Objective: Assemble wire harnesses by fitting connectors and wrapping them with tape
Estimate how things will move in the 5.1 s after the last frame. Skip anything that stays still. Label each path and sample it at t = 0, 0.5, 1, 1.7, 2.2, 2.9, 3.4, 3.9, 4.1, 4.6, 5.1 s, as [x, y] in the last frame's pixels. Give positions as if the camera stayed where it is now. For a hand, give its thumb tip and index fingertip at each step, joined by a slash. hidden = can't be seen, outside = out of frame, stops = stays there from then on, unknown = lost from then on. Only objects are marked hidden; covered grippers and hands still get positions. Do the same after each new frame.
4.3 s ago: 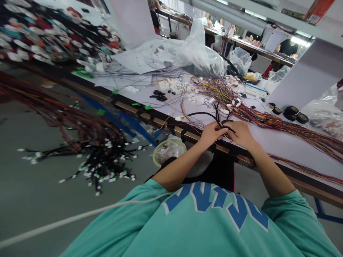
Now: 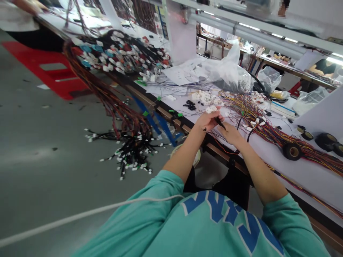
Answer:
wire harness with black taped branches: [236, 137] [236, 138] [243, 146] [248, 147] [247, 146] [245, 140] [248, 136] [246, 139] [248, 139] [245, 145] [245, 146]
left hand: [220, 113]/[218, 110] [218, 112]/[217, 108] [219, 111]/[216, 111] [226, 145]/[222, 145] [229, 130]/[223, 132] [205, 111]/[200, 112] [186, 103]/[185, 105] [200, 113]/[202, 109] [197, 109]/[197, 106] [194, 116]/[195, 110] [197, 115]/[197, 114]
right hand: [217, 127]/[217, 129] [218, 122]/[217, 128] [234, 121]/[233, 124] [254, 115]/[252, 117] [249, 123]/[250, 123] [224, 124]/[220, 128] [231, 119]/[231, 122] [219, 118]/[220, 123] [213, 117]/[212, 122] [204, 115]/[201, 114] [202, 120]/[200, 118]

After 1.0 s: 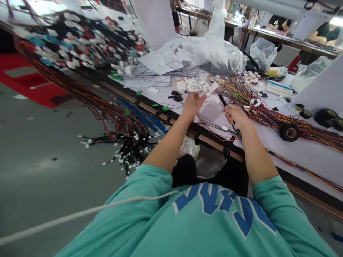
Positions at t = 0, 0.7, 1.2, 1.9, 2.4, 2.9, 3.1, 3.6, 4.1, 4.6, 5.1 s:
wire harness with black taped branches: [238, 133] [244, 133] [243, 132] [240, 127] [243, 122] [239, 125] [242, 125] [239, 132] [239, 133] [242, 135] [243, 136]
left hand: [208, 98]/[205, 98] [220, 134]/[217, 134] [222, 118]/[215, 121] [193, 100]/[188, 102] [172, 94]/[172, 96] [185, 102]/[187, 97] [181, 98]/[181, 94] [180, 106]/[180, 100] [184, 105]/[184, 104] [184, 105]/[181, 106] [183, 105]/[180, 106]
right hand: [226, 108]/[225, 110] [248, 97]/[246, 101] [243, 107]/[244, 107] [216, 112]/[212, 117] [223, 105]/[223, 109] [207, 106]/[210, 111] [201, 106]/[201, 112] [192, 105]/[190, 104] [191, 111]/[189, 108] [191, 111]/[189, 113] [190, 112]/[192, 113]

